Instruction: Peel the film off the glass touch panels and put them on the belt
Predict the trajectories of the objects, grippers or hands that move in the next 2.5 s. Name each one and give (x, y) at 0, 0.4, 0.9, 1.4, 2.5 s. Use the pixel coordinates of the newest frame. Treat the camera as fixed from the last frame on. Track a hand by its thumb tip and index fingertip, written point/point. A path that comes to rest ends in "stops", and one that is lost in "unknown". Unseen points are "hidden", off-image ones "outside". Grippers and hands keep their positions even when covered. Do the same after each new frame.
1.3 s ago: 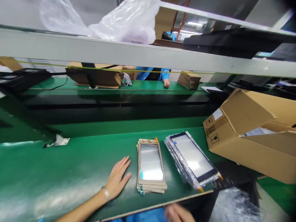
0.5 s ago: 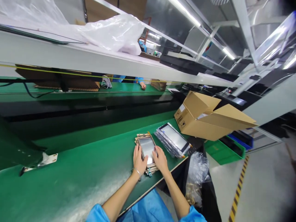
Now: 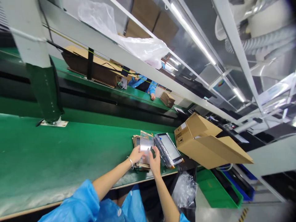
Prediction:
gold-edged glass touch panel: (147, 147) (140, 187) (140, 192) (148, 179) (148, 166)
left hand: (146, 147)/(147, 146) (136, 178)/(135, 178) (144, 179)/(142, 178) (151, 170)/(150, 173) (150, 161)/(150, 166)
right hand: (152, 151)/(155, 146) (160, 153)/(152, 163) (157, 164)/(153, 166) (160, 153)/(160, 158) (161, 150)/(160, 154)

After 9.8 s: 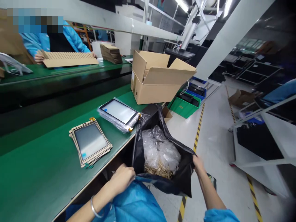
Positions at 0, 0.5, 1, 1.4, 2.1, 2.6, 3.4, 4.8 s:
gold-edged glass touch panel: (135, 177) (136, 174) (138, 171) (139, 168) (108, 173) (86, 174) (44, 174) (39, 178)

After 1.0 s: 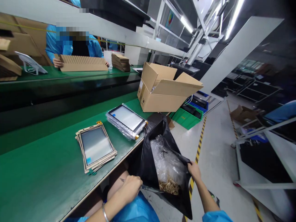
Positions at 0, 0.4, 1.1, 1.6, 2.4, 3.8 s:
gold-edged glass touch panel: (144, 182) (145, 179) (116, 182) (94, 180) (52, 176) (48, 180)
right hand: (185, 161)/(187, 161) (170, 156)/(169, 153) (139, 147)/(136, 147) (146, 136)/(144, 138) (94, 176)/(93, 179) (100, 174)/(98, 175)

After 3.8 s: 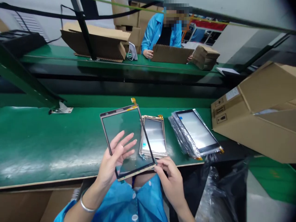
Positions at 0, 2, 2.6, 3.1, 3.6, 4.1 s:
black trash bag with scraps: (222, 194) (214, 206) (225, 188) (236, 179) (231, 179) (237, 181)
right hand: (157, 166)/(155, 165) (215, 166)/(216, 166) (248, 146)/(245, 145) (255, 136)/(247, 136) (234, 138)/(232, 140) (207, 137)/(207, 137)

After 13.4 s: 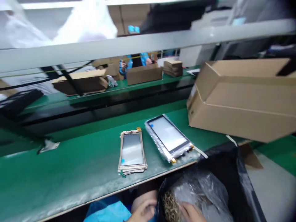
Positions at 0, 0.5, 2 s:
gold-edged glass touch panel: (132, 149) (131, 151) (105, 194)
left hand: (156, 210)/(159, 206) (121, 162)/(120, 149) (94, 188)/(108, 184)
right hand: (177, 198)/(180, 205) (139, 148)/(142, 146) (125, 155)/(123, 168)

